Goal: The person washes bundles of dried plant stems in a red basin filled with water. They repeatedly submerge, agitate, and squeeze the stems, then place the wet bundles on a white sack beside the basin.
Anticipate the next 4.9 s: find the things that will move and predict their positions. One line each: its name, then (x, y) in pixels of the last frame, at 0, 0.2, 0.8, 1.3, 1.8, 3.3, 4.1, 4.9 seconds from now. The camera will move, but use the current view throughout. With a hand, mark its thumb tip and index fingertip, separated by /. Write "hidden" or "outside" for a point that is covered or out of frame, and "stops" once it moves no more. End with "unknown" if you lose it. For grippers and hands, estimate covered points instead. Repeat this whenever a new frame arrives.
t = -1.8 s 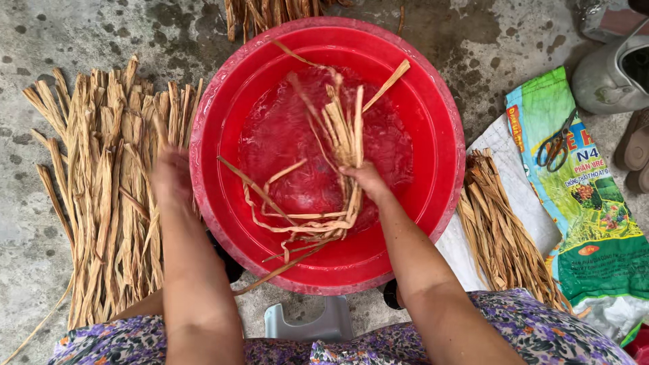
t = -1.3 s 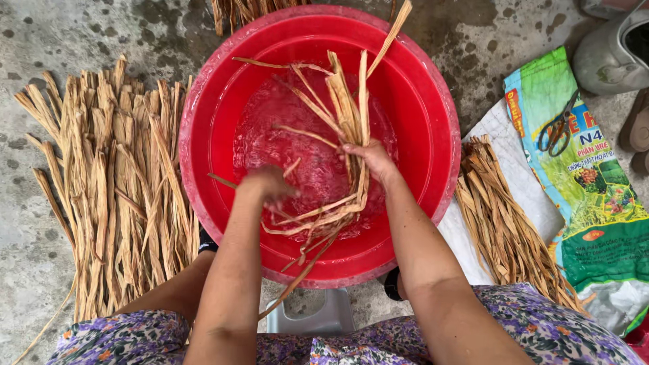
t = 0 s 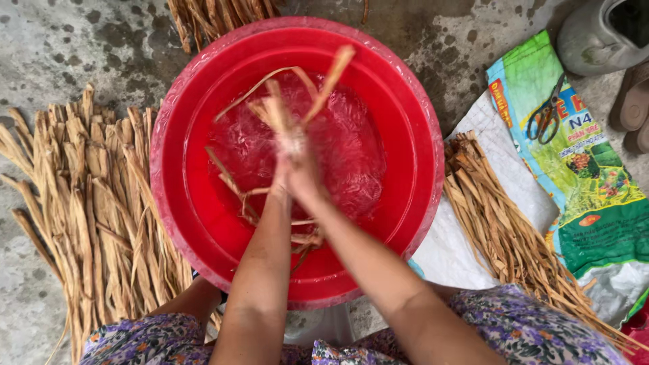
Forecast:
small bundle of dried plant stems: (291, 157) (291, 164) (302, 169) (287, 171) (281, 169) (303, 156) (268, 173) (251, 158)
left hand: (284, 141)/(290, 138) (280, 146)/(296, 137) (298, 149)/(308, 151) (280, 152)/(300, 143) (277, 153)/(294, 142) (284, 158)/(310, 144) (263, 141)/(267, 147) (277, 166)/(284, 165)
right hand: (288, 153)/(292, 134) (288, 150)/(293, 134) (311, 151)/(309, 145) (273, 164)/(288, 133) (280, 162)/(285, 140) (299, 163)/(314, 143) (300, 211)/(298, 211) (325, 168)/(334, 163)

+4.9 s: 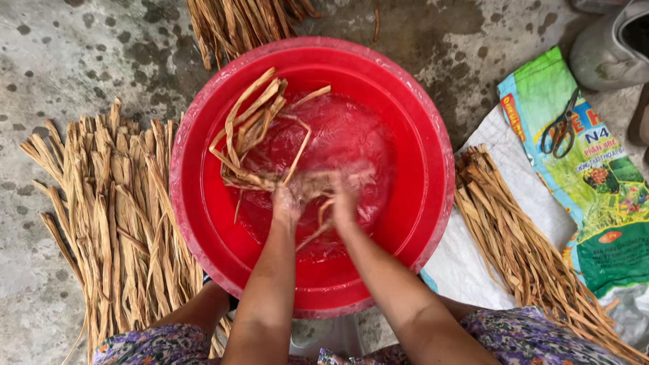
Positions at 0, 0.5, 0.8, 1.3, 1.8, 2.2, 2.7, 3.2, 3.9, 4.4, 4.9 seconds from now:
small bundle of dried plant stems: (264, 167) (279, 168) (256, 158) (269, 152) (283, 150) (307, 169) (327, 191) (287, 203) (317, 188) (283, 198) (319, 179)
left hand: (288, 175)/(295, 174) (328, 178)/(335, 174) (295, 174)/(310, 161) (304, 177)/(310, 171) (309, 168)/(320, 164) (337, 190)/(340, 192) (358, 251)/(355, 233) (273, 158)/(294, 147) (300, 172)/(303, 170) (274, 159)/(285, 156) (311, 153)/(290, 154)
right hand: (335, 178)/(344, 173) (332, 160)/(334, 154) (289, 180)/(290, 169) (310, 181)/(312, 173) (307, 180)/(306, 172) (345, 167)/(346, 168) (309, 188)/(322, 175) (270, 190)/(292, 160) (327, 169)/(325, 176) (268, 178)/(272, 153) (336, 159)/(350, 155)

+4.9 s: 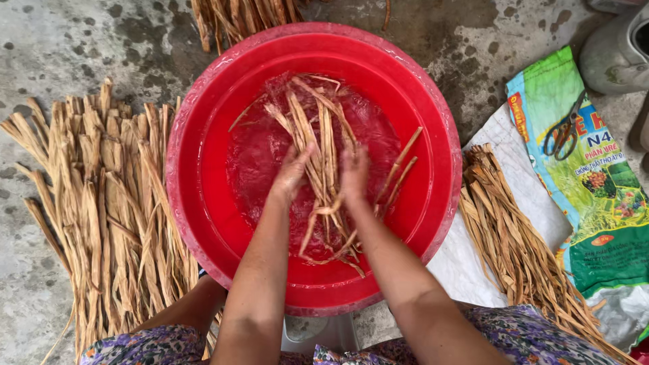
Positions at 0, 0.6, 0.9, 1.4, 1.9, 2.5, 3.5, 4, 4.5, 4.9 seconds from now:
small bundle of dried plant stems: (322, 172) (314, 182) (336, 148) (309, 235) (154, 177) (267, 197) (320, 274) (307, 227) (110, 173) (254, 253)
left hand: (316, 145)/(293, 144) (325, 161)/(320, 156) (362, 158)/(360, 136) (365, 286)/(374, 219) (224, 205)/(228, 161) (329, 194)/(337, 40) (378, 352)/(414, 241) (327, 300)/(347, 217) (171, 232)/(188, 162) (285, 327)/(292, 254)
right hand: (341, 152)/(355, 148) (348, 155)/(338, 152) (408, 107)/(366, 113) outside outside (405, 282)/(390, 290) (610, 180)/(521, 160) outside outside outside

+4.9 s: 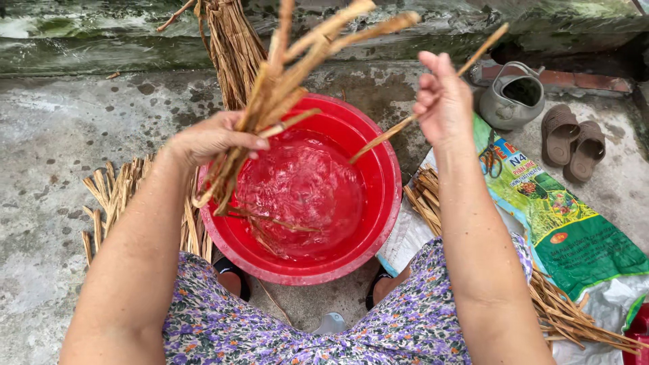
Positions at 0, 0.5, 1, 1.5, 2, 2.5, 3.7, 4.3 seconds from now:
small bundle of dried plant stems: (256, 117) (297, 142) (283, 114) (321, 138) (326, 152) (313, 153) (303, 162) (296, 162)
left hand: (265, 145)/(268, 135) (294, 178)/(307, 159) (302, 137)/(299, 106) (335, 170)/(327, 134) (322, 189)/(323, 164) (320, 187)/(321, 164) (307, 190)/(313, 163) (310, 182)/(317, 160)
right hand: (450, 59)/(433, 63) (398, 65)/(397, 79) (351, 102)/(324, 118) (325, 107)/(318, 105) (371, 82)/(398, 42) (375, 77)/(369, 64) (390, 95)/(388, 85) (339, 96)/(318, 88)

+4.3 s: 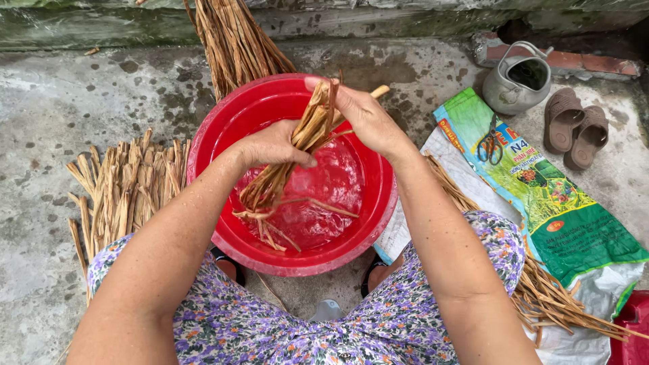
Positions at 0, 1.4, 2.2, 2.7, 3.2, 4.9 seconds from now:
small bundle of dried plant stems: (299, 144) (302, 122) (287, 106) (254, 120) (289, 214) (354, 79)
left hand: (313, 166)/(320, 143) (330, 130)/(330, 112) (296, 60)/(294, 56) (182, 42)/(184, 48) (286, 185)/(279, 184) (339, 110)/(344, 94)
right hand: (347, 73)/(324, 64) (340, 71)/(338, 55) (273, 139)/(289, 73) (328, 177)/(331, 168) (329, 226)/(324, 215) unknown

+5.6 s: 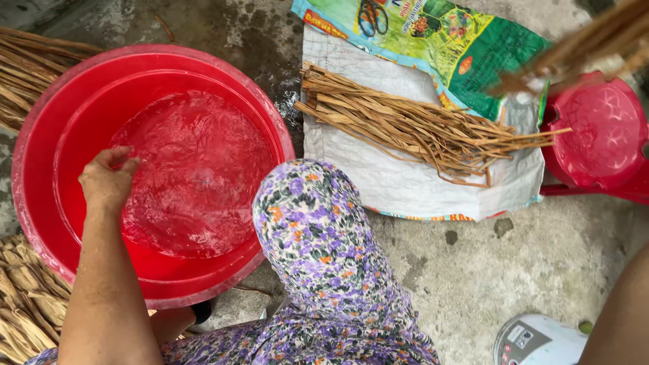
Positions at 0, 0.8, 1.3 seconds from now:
small bundle of dried plant stems: (588, 46) (394, 105) (327, 108)
left hand: (136, 161)/(123, 152) (69, 155)/(55, 141) outside
right hand: (547, 61)/(570, 55) (338, 113)/(346, 72) (323, 37)/(314, 14)

